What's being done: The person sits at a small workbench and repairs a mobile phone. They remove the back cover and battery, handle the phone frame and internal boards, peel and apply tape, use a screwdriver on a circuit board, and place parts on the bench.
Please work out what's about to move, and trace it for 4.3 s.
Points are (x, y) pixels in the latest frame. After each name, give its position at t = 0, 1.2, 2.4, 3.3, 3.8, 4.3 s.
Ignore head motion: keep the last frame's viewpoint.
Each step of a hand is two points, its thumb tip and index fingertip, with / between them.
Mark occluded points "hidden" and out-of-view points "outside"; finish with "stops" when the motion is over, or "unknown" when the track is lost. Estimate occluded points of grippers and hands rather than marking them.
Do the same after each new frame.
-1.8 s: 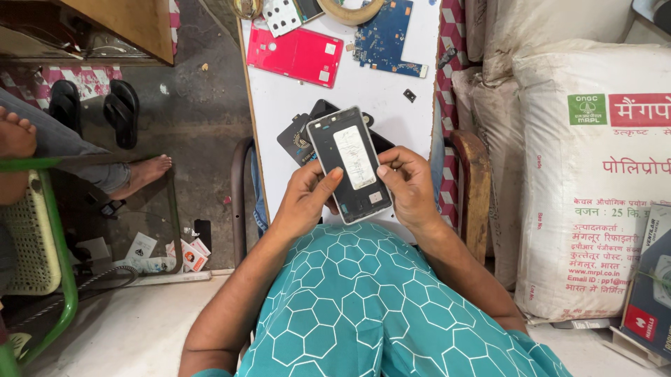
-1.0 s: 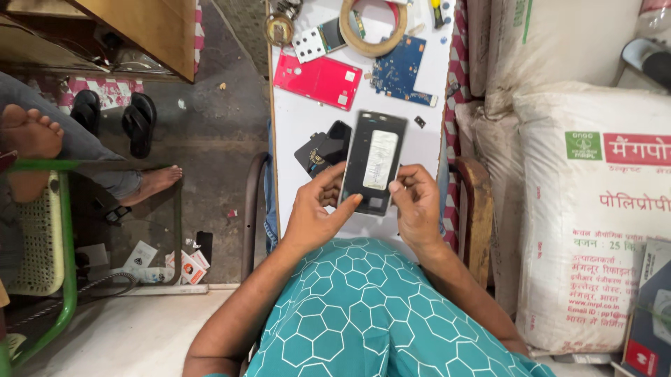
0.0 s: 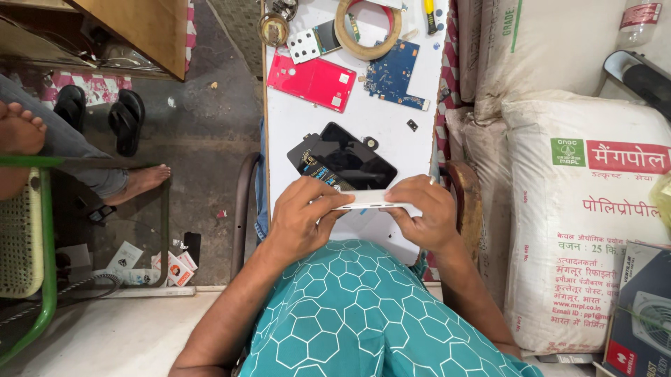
phone frame with white label: (369, 200) (288, 187) (313, 203) (336, 200) stops
red phone back cover: (311, 81) (311, 81) (311, 81) (332, 91) (401, 86) (378, 110)
left hand: (342, 210)/(349, 196) (270, 187)/(271, 184) (298, 197)/(293, 181) (323, 204)/(306, 166) (323, 202)/(305, 161) (365, 162)/(357, 132)
right hand: (379, 205)/(387, 195) (353, 199)/(365, 167) (356, 180)/(369, 151) (353, 115)/(354, 101) (441, 115)/(378, 102) (391, 155)/(365, 120)

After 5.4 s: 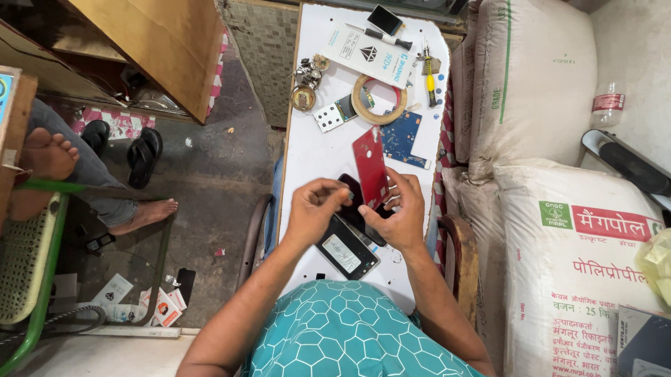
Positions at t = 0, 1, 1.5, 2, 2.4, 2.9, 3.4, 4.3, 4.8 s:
red phone back cover: (372, 171) (404, 89) hidden hidden hidden hidden hidden hidden hidden
roll of masking tape: (379, 98) (379, 98) (379, 98) (379, 98) (379, 98) (379, 98) (377, 97) (408, 110) (390, 100)
green keypad phone circuit board: (339, 112) (339, 112) (339, 112) (339, 112) (339, 112) (339, 112) (339, 112) (339, 112) (357, 114)
blue circuit board: (401, 137) (401, 137) (401, 137) (401, 137) (401, 137) (402, 136) (391, 148) stops
left hand: (344, 189)/(345, 186) (278, 179)/(273, 166) (298, 212)/(278, 186) (299, 210)/(281, 187) (296, 216)/(278, 194) (293, 214)/(279, 194) (293, 212)/(279, 195) (316, 192)/(300, 162) (351, 132)/(350, 108)
right hand: (361, 209)/(384, 168) (398, 142)/(427, 88) unknown

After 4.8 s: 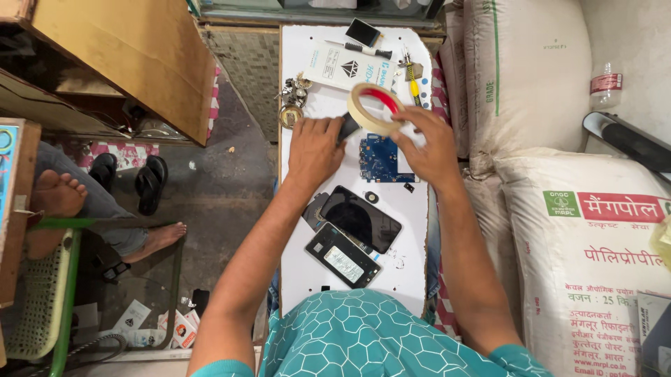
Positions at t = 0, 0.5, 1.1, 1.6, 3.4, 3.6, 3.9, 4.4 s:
roll of masking tape: (376, 109) (380, 95) (364, 125) stops
green keypad phone circuit board: (346, 126) (294, 141) (278, 115) (256, 132) (301, 176) stops
cluster of round brass and metal parts: (292, 104) (292, 104) (292, 104) (292, 97) (295, 43) stops
left hand: (343, 143)/(340, 120) (301, 151)/(289, 131) (281, 114)/(265, 103) (255, 132)/(250, 123) (300, 173)/(297, 162) (301, 172)/(299, 163) (302, 178)/(303, 170) (295, 175)/(297, 168)
right hand: (394, 133)/(396, 113) (391, 124)/(392, 105) (376, 156)/(378, 133) (294, 125)/(289, 86) unknown

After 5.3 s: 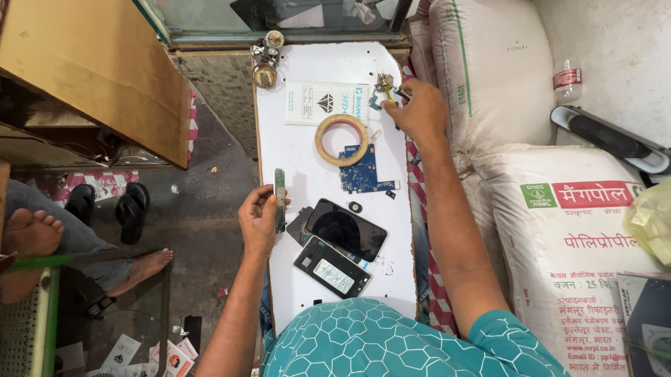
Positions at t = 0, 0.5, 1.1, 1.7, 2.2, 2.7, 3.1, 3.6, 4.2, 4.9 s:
green keypad phone circuit board: (280, 199) (282, 200) (280, 203) (296, 199) (288, 197) (273, 207) (277, 207) (284, 208) (266, 213) (270, 207)
yellow screwdriver: (390, 96) (402, 106) (366, 164) (322, 186) (315, 184) (290, 189) (296, 189) (303, 197) (282, 197) (286, 192)
black and white screwdriver: (404, 94) (431, 99) (396, 154) (368, 176) (335, 199) (283, 31) (326, 132) (344, 158) (382, 103) (378, 6)
small blue-grey phone component: (374, 102) (374, 102) (374, 102) (374, 102) (374, 102) (374, 102) (374, 102) (374, 102) (374, 101) outside
left hand: (275, 196)/(277, 188) (278, 196)/(279, 189) (268, 195)/(283, 186) (324, 204)/(309, 191) (318, 200)/(300, 192) (294, 206)/(286, 202) (297, 208)/(290, 200) (302, 212)/(296, 201) (285, 214)/(276, 209) (288, 211)/(279, 204)
right hand: (386, 104)/(401, 93) (406, 103)/(399, 102) (369, 162)/(366, 146) (338, 174)/(343, 163) (325, 172)/(330, 172) (270, 49)/(275, 32) (304, 141)/(297, 129) (318, 165)/(313, 153) (378, 107)/(383, 100) (373, 7)/outside

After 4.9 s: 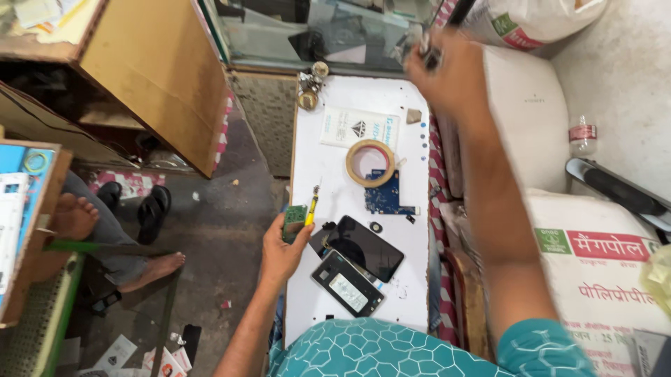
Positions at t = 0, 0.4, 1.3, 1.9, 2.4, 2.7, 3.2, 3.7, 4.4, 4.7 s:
roll of masking tape: (370, 162) (370, 162) (377, 153) (362, 126) (415, 93) (442, 107) (407, 92) (393, 92) (317, 144) (321, 138)
green keypad phone circuit board: (295, 221) (303, 225) (298, 218) (324, 193) (317, 194) (316, 193) (315, 192) (318, 191) (318, 199) (319, 199)
yellow screwdriver: (311, 208) (320, 212) (316, 204) (342, 186) (339, 190) (337, 188) (338, 189) (339, 186) (336, 192) (336, 192)
black and white screwdriver: (429, 52) (418, 100) (400, 172) (390, 141) (442, 109) (473, 127) (422, 108) (419, 111) (347, 148) (339, 148)
white screen protector packet: (360, 129) (360, 129) (360, 129) (360, 129) (360, 129) (360, 129) (360, 129) (360, 129) (374, 126) (383, 125)
left hand: (311, 226)/(303, 219) (318, 229)/(310, 220) (315, 220)/(305, 208) (336, 201)/(324, 184) (334, 205)/(319, 188) (334, 202)/(318, 187) (334, 204)/(318, 193) (335, 203)/(320, 189) (334, 209)/(320, 197) (335, 209)/(319, 197)

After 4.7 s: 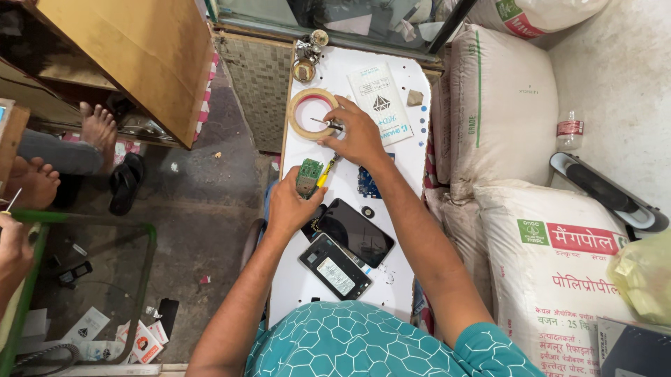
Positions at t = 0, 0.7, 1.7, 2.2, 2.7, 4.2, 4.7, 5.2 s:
green keypad phone circuit board: (308, 178) (307, 177) (306, 178) (291, 179) (263, 196) (293, 216) (296, 212) (304, 206)
yellow screwdriver: (327, 172) (325, 173) (324, 170) (316, 167) (284, 185) (312, 205) (315, 203) (322, 197)
black and white screwdriver: (332, 125) (324, 123) (431, 110) (441, 159) (415, 177) hidden hidden hidden
white screen protector packet: (381, 103) (381, 103) (401, 82) (387, 145) (359, 147) hidden hidden hidden
left hand: (325, 189)/(309, 176) (324, 188)/(307, 175) (323, 186)/(307, 176) (311, 185)/(302, 176) (284, 201)/(276, 196) (309, 222)/(301, 211) (312, 220)/(304, 210) (319, 215)/(302, 198)
right hand: (321, 144)/(328, 122) (306, 141)/(329, 113) (419, 104)/(429, 92) (411, 156)/(415, 139) (384, 168)/(381, 160) unknown

